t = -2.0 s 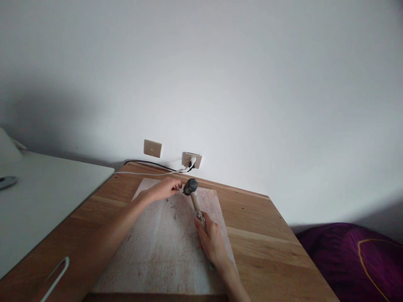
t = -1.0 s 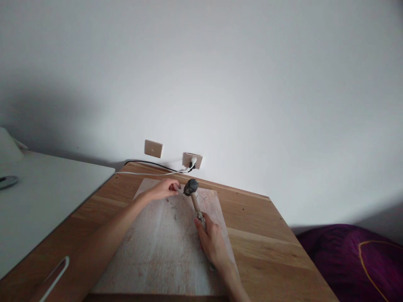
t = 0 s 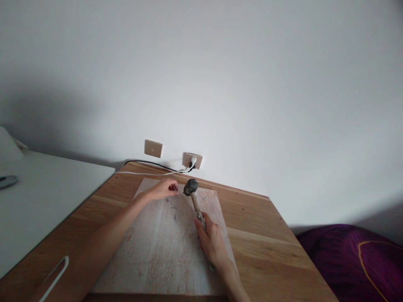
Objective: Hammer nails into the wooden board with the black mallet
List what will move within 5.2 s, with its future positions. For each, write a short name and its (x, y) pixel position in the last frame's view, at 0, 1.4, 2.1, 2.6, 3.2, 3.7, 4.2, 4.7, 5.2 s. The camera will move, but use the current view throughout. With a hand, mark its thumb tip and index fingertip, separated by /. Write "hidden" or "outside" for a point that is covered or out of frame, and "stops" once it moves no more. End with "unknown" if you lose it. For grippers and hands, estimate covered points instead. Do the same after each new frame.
black mallet with wooden handle: (196, 205) (196, 205) (196, 204) (186, 203) stops
right hand: (197, 218)/(194, 218) (198, 218)/(195, 219) (197, 218)/(195, 219) (186, 215)/(185, 216) (188, 216)/(187, 213) (189, 216)/(187, 219) (188, 217)/(187, 214) (189, 216)/(187, 218) (189, 217)/(186, 217)

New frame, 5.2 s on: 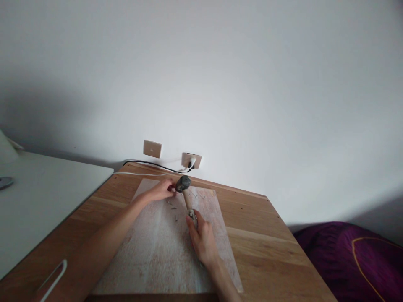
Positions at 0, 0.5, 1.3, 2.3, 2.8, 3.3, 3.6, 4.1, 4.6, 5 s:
small metal nail: hidden hidden hidden hidden hidden hidden hidden hidden (170, 201) (169, 191)
left hand: (177, 195)/(177, 192) (177, 194)/(175, 191) (177, 198)/(180, 189) (178, 197)/(178, 190) (176, 193)/(175, 192) (178, 196)/(178, 190) (177, 197)/(178, 190) (176, 194)/(177, 186) (167, 205)/(170, 204) (165, 192)/(167, 193)

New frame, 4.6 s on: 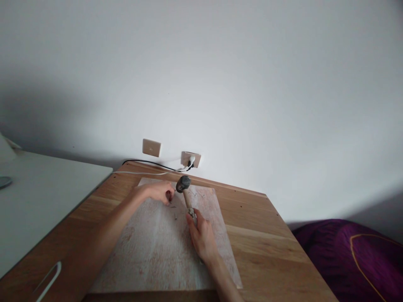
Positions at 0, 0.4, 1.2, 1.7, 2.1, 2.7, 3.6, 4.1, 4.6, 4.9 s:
black mallet with wooden handle: (188, 201) (188, 201) (188, 202) (188, 202) (188, 202) (188, 202) (188, 201) (188, 201) (187, 201) (180, 203)
small metal nail: (169, 200) (168, 190) stops
left hand: (167, 204)/(170, 202) (164, 191)/(166, 192) (164, 189)/(169, 190) (166, 189)/(170, 189) (168, 189)/(169, 189) (169, 189)/(169, 189) (170, 189)/(168, 190) (170, 190)/(166, 190) (167, 192)/(169, 190) (164, 195)/(165, 192)

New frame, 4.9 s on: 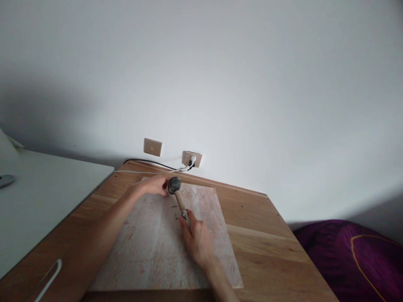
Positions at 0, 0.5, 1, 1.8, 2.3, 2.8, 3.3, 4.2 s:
left hand: (165, 195)/(166, 191) (169, 189)/(167, 190) (166, 193)/(166, 191) (168, 193)/(166, 192) (168, 191)/(168, 191) (170, 190)/(168, 190) (167, 196)/(175, 184) (169, 194)/(172, 188)

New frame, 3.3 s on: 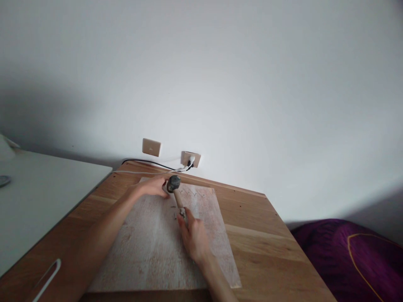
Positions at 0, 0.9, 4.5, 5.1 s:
black mallet with wooden handle: (179, 201) (180, 201) (187, 198) (188, 198)
left hand: (166, 196)/(174, 184) (168, 194)/(171, 188) (170, 193)/(170, 186) (170, 207)/(173, 208)
right hand: (180, 216)/(180, 211) (181, 215)/(180, 210) (186, 214)/(185, 209) (188, 212)/(186, 209)

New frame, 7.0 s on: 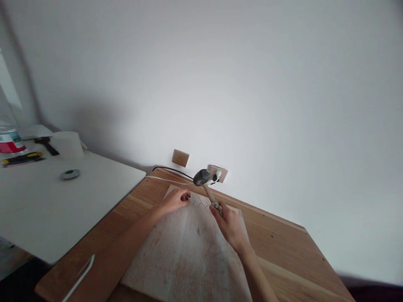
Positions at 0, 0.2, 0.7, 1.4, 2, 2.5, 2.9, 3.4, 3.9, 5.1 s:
black mallet with wooden handle: (211, 195) (207, 200) (205, 207) (204, 205) (206, 204) (207, 203) (206, 203) (206, 203) (206, 202) (204, 206)
left hand: (188, 202)/(189, 199) (189, 201)/(189, 200) (190, 203)/(189, 195) (186, 203)/(189, 193) (188, 201)/(188, 199) (190, 201)/(188, 198) (188, 200)/(189, 200) (190, 200)/(188, 199) (190, 202)/(191, 196) (192, 206)/(191, 190)
right hand: (212, 205)/(212, 210) (210, 211)/(211, 216) (210, 216)/(211, 221) (208, 216)/(209, 219) (210, 215)/(212, 219) (210, 215)/(210, 219) (210, 214)/(210, 218) (210, 215)/(211, 219) (209, 214)/(210, 218) (209, 218)/(210, 222)

